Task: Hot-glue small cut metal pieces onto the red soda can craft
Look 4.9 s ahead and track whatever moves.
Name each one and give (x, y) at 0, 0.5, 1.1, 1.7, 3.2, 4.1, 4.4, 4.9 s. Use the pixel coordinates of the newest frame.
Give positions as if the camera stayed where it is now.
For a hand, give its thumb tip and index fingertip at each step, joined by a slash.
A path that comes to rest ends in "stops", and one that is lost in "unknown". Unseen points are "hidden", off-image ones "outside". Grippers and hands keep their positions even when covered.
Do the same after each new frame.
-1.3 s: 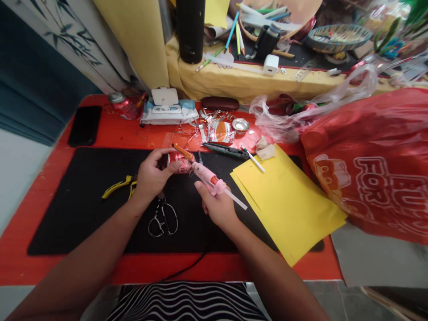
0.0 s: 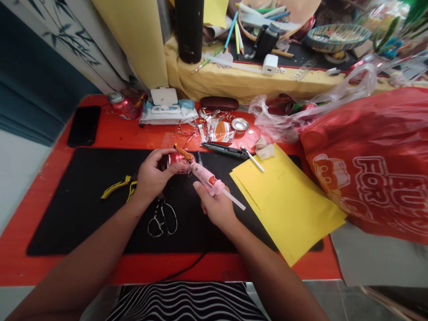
pink hot glue gun: (209, 179) hidden hidden (212, 179) (213, 178) (213, 178) (212, 178) (220, 177)

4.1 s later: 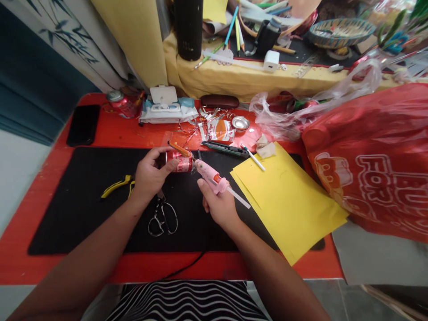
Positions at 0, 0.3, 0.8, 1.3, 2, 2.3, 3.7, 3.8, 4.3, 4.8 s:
left hand: (178, 158)/(173, 150) (179, 158)/(173, 150) (183, 161)/(175, 146) (183, 162)/(180, 150) (183, 168)/(178, 153) (187, 168)/(178, 153) stops
right hand: (196, 180)/(194, 176) (195, 180)/(194, 175) (204, 176)/(202, 165) (205, 177)/(201, 168) (203, 177)/(205, 192) (202, 177)/(202, 189) (200, 175)/(203, 188) (199, 175)/(200, 186) (196, 176)/(194, 177) (195, 175)/(195, 170)

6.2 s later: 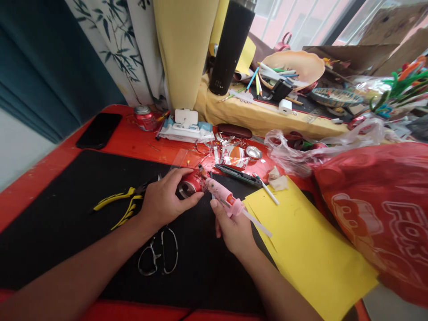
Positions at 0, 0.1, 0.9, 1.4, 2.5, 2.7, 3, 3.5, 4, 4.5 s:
right hand: (209, 199)/(204, 205) (208, 199)/(204, 204) (207, 199)/(204, 206) (207, 199)/(204, 207) (207, 199)/(205, 206) (208, 199)/(204, 207) (207, 199)/(205, 199) (208, 200)/(205, 208) (208, 200)/(204, 207) (209, 199)/(206, 197)

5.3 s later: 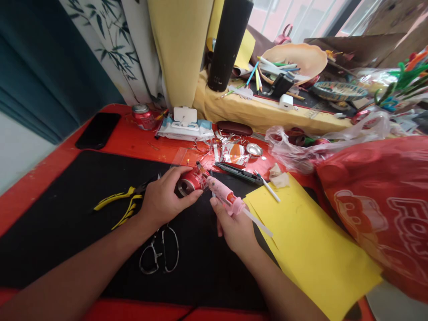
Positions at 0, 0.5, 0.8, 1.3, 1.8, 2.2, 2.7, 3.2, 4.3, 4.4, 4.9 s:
right hand: (209, 197)/(205, 200) (209, 197)/(208, 189) (209, 197)/(207, 188) (210, 197)/(206, 189) (210, 196)/(209, 186) (210, 196)/(210, 183) (211, 196)/(211, 183) (210, 197)/(208, 188) (209, 197)/(204, 200) (209, 198)/(205, 195) (208, 198)/(206, 195)

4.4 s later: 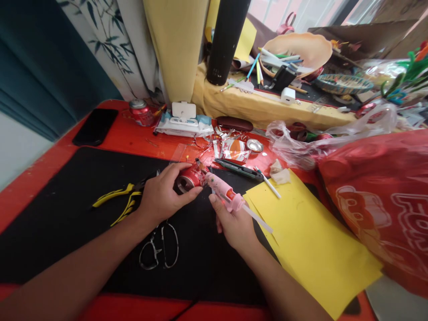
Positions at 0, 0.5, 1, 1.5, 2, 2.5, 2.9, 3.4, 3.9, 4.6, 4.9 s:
right hand: (208, 194)/(205, 192) (207, 194)/(205, 191) (207, 194)/(203, 204) (207, 195)/(203, 193) (207, 195)/(206, 213) (207, 195)/(203, 201) (207, 195)/(210, 214) (207, 195)/(206, 210) (207, 194)/(204, 200) stops

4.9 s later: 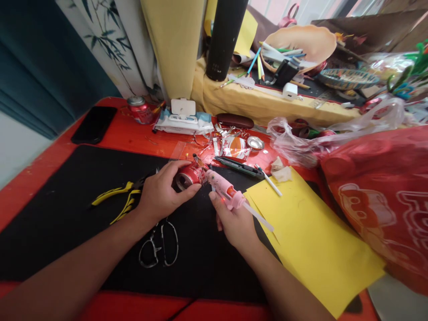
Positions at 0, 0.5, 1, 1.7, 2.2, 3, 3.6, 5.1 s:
red soda can craft: (191, 176) (193, 173) (199, 176) (207, 199) (210, 194) (208, 186) (209, 185) (205, 184)
pink hot glue gun: (226, 189) (232, 187) (248, 180) (248, 185) (245, 185) (241, 188) (239, 187) (235, 190)
left hand: (197, 181)/(190, 163) (195, 179)/(190, 163) (195, 187)/(191, 166) (195, 209)/(207, 178) (196, 203)/(203, 174) (197, 189)/(197, 169) (198, 189)/(196, 169) (203, 199)/(198, 167)
right hand: (208, 192)/(204, 196) (215, 187)/(212, 175) (241, 179)/(227, 193) (247, 181)/(227, 190) (232, 187)/(221, 186) (225, 192)/(220, 200) (225, 191)/(214, 203) (216, 196)/(210, 201)

